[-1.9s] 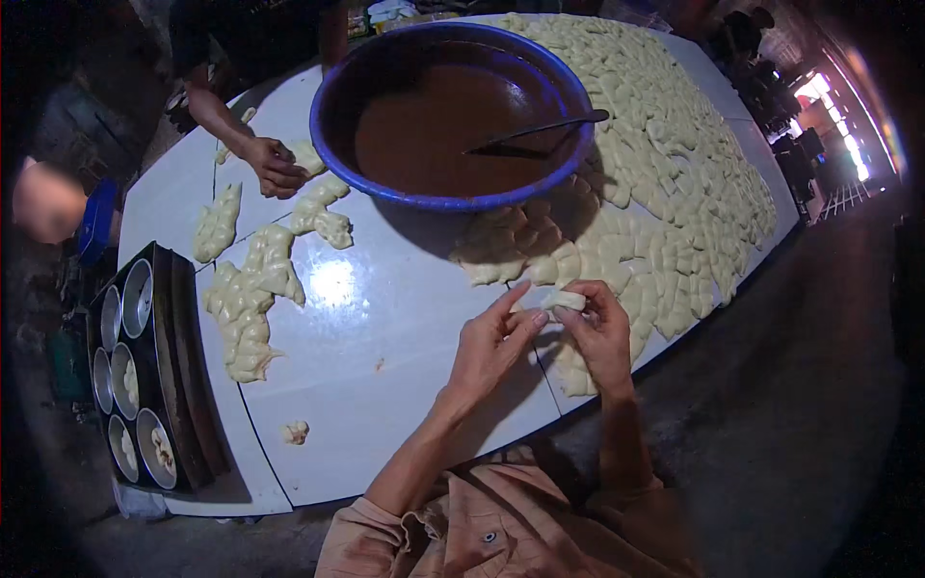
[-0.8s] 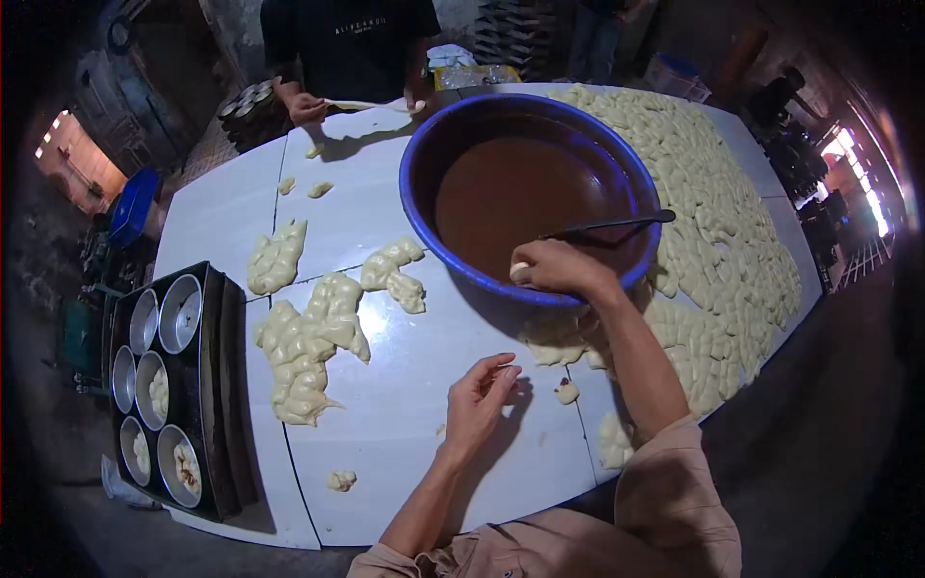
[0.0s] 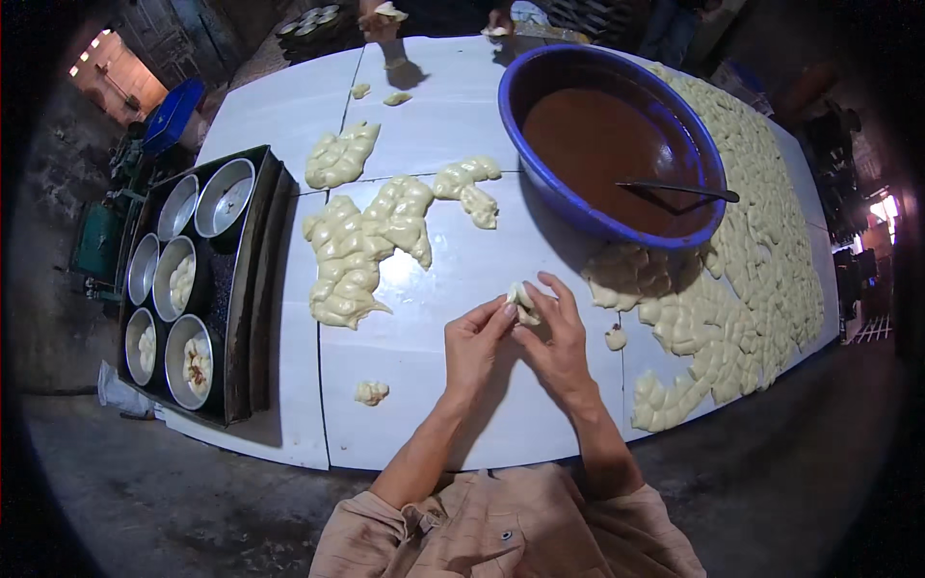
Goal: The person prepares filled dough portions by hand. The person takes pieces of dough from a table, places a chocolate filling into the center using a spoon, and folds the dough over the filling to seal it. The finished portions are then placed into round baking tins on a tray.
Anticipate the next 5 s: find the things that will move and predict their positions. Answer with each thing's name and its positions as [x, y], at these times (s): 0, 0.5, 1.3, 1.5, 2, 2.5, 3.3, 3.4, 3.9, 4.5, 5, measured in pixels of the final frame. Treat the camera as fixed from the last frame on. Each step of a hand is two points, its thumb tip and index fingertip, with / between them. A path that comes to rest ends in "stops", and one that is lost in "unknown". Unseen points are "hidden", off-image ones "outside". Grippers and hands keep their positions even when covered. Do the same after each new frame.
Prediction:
pale dough piece: [522, 302] [495, 327] [503, 351] [495, 347] stops
pale dough piece: hidden hidden hidden hidden hidden [676, 395] [722, 401] [725, 387] [625, 344] [637, 276] [617, 202]
left hand: [510, 302]/[515, 295] [495, 301]/[497, 296] [489, 329]/[496, 326] [475, 350]/[479, 326] [597, 392]/[600, 356] [657, 395]/[655, 387] [668, 401]/[667, 393] [662, 410]/[666, 378] [614, 358]/[607, 333] [630, 331]/[600, 273] [557, 308]/[559, 295]
right hand: [521, 322]/[528, 290] [503, 340]/[500, 311] [510, 349]/[510, 337] [503, 356]/[505, 338] [641, 394]/[653, 381] [677, 397]/[686, 383] [717, 404]/[720, 387] [729, 398]/[730, 368] [633, 344]/[639, 333] [661, 253]/[651, 248] [612, 206]/[614, 208]

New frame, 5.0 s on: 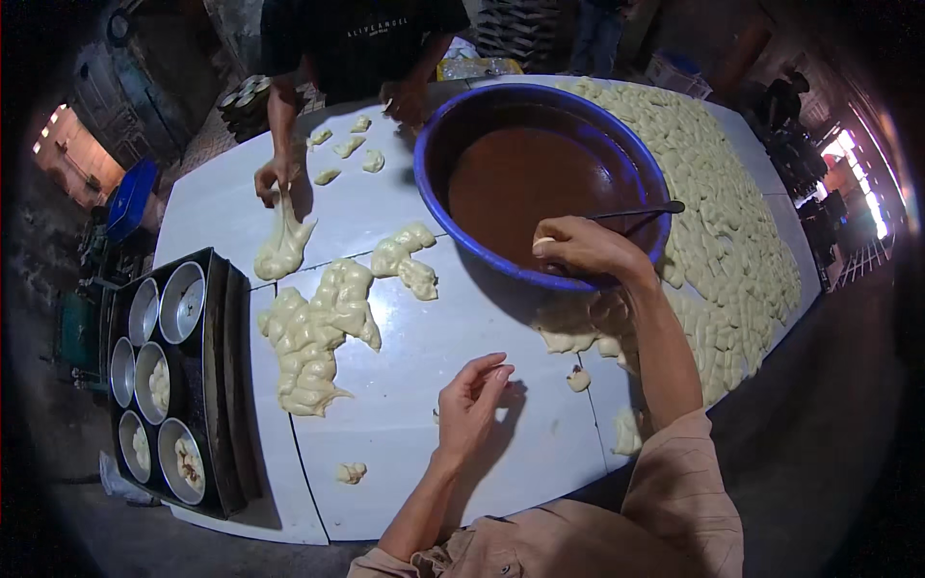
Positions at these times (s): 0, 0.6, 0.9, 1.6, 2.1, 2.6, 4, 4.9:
pale dough piece: [545, 247] [495, 339] [467, 344] [466, 370] [434, 389] stops
left hand: [502, 369]/[503, 354] [472, 342]/[477, 330] [467, 352]/[459, 335] [455, 369]/[462, 352] [413, 368]/[413, 353] [437, 396]/[421, 362] [610, 438]/[608, 398] [667, 423]/[659, 415]
right hand: [540, 253]/[544, 253] [498, 359]/[496, 322] [480, 357]/[474, 338] [463, 372]/[475, 351] [452, 390]/[448, 377] [609, 396]/[611, 380] [672, 412]/[676, 398] [679, 412]/[682, 400]

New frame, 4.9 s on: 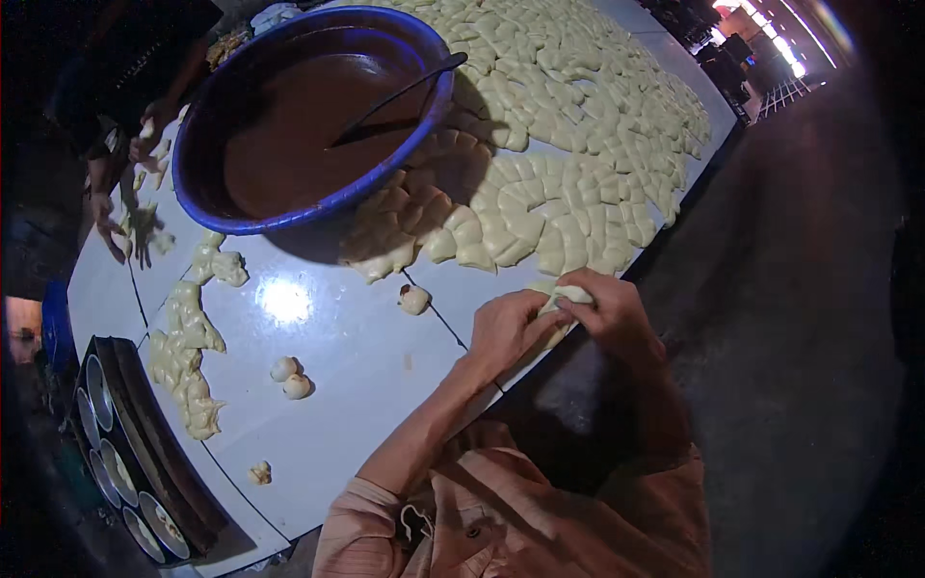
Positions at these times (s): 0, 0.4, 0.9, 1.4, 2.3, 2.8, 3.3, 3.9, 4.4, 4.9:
pale dough piece: [569, 296] [585, 302] [459, 289] [335, 310] [282, 240] [283, 319] [278, 358] [294, 370] stops
left hand: [559, 314]/[548, 306] [533, 318]/[526, 308] [447, 316]/[441, 299] [378, 318]/[309, 248] [278, 276]/[303, 247] [281, 331]/[283, 314] [266, 344]/[280, 331] [285, 363]/[296, 346] [308, 389]/[282, 350] [376, 374]/[356, 338]
right hand: [564, 300]/[564, 282] [571, 313]/[566, 290] [459, 294]/[462, 268] [348, 282]/[342, 261] [264, 203]/[268, 197] [307, 342]/[286, 314] [295, 366]/[282, 344] [289, 360]/[296, 341] [310, 359]/[302, 338] [548, 314]/[549, 302]

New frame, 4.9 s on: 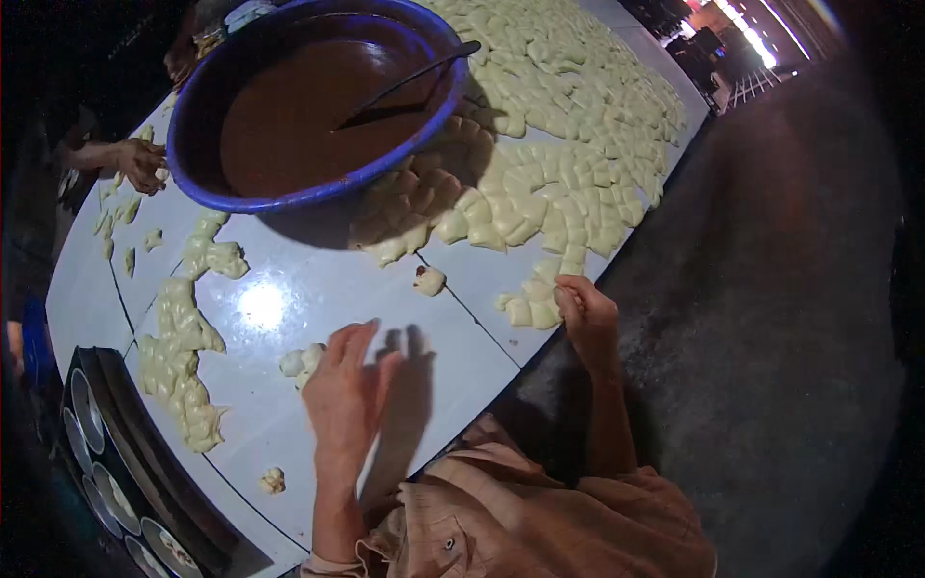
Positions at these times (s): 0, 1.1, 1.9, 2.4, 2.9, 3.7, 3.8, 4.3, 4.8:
pale dough piece: hidden [536, 433] [380, 311] [356, 296] [362, 319] [313, 416] [307, 398] [299, 378] [307, 161]
left hand: [400, 358]/[377, 322] [499, 329]/[530, 311] [372, 322]/[344, 288] [348, 289]/[271, 247] [349, 335]/[346, 316] [287, 476]/[261, 464] [295, 471]/[256, 459] [326, 399]/[262, 332] [336, 307]/[323, 279]
right hand: [557, 289]/[556, 279] [539, 441]/[522, 433] [393, 312]/[390, 293] [371, 300]/[371, 281] [364, 309]/[351, 300] [329, 418]/[315, 405] [322, 405]/[308, 393] [318, 378]/[312, 354] [298, 145]/[306, 144]

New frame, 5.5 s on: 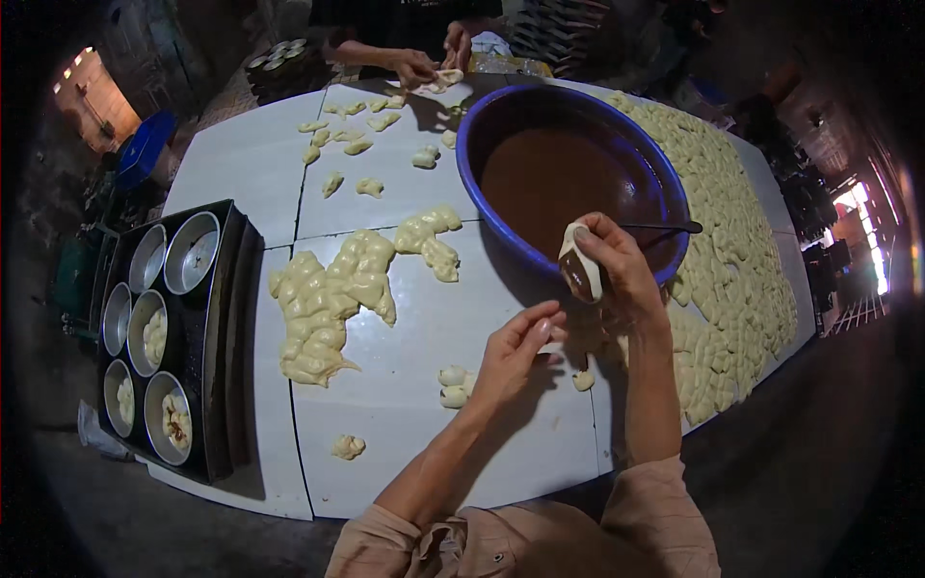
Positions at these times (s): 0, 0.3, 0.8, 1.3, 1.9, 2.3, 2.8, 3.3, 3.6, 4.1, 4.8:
pale dough piece: [580, 264] [535, 327] [486, 339] [494, 355] [469, 373] [471, 365] stops
small lumpy dough piece: [347, 447] [347, 447] [347, 447] [347, 447] [347, 447] [347, 447] [348, 443] [357, 445] [376, 446] [395, 440] [437, 422]
left hand: [547, 320]/[556, 310] [505, 327]/[525, 319] [480, 344]/[477, 327] [489, 357]/[491, 342] [467, 358]/[469, 357] [441, 361]/[433, 343] [358, 442]/[338, 416] [356, 441]/[355, 425] [385, 447]/[370, 425] [392, 444]/[393, 438] [403, 402]/[401, 382]
right hand: [582, 229]/[577, 233] [552, 298]/[546, 292] [494, 357]/[494, 333] [495, 376]/[493, 356] [491, 365]/[500, 349] [485, 360]/[483, 349] [501, 374]/[503, 359] [370, 458]/[363, 426] [391, 432]/[381, 432] [406, 441]/[401, 422] [441, 419]/[440, 399]

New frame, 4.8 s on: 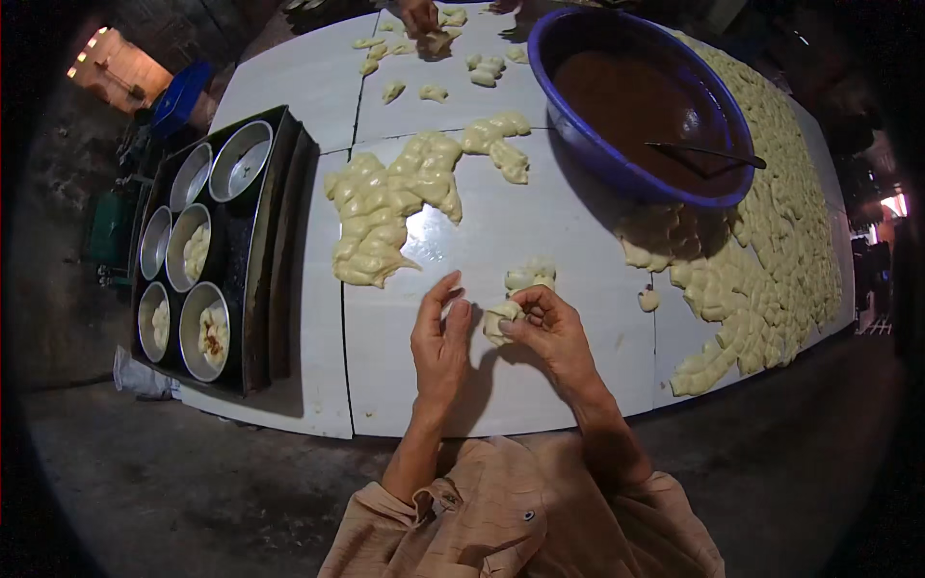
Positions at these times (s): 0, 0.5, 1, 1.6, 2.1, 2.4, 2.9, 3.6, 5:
small lumpy dough piece: [502, 322] [579, 275] [630, 170] [654, 211] [592, 258] [575, 252] [572, 273] [535, 356] [539, 288]
left hand: [465, 300]/[462, 281] [621, 316]/[548, 222] [555, 293]/[552, 268] [628, 252]/[632, 240] [561, 250]/[569, 250] [571, 253]/[569, 241] [572, 280]/[572, 264] [531, 338]/[534, 333] [667, 384]/[690, 384]
right hand: [504, 322]/[503, 302] [602, 250]/[598, 237] [627, 169]/[630, 167] [663, 166]/[658, 169] [592, 281]/[606, 240] [578, 269]/[578, 254] [570, 294]/[575, 270] [541, 361]/[548, 339] [683, 421]/[682, 415]

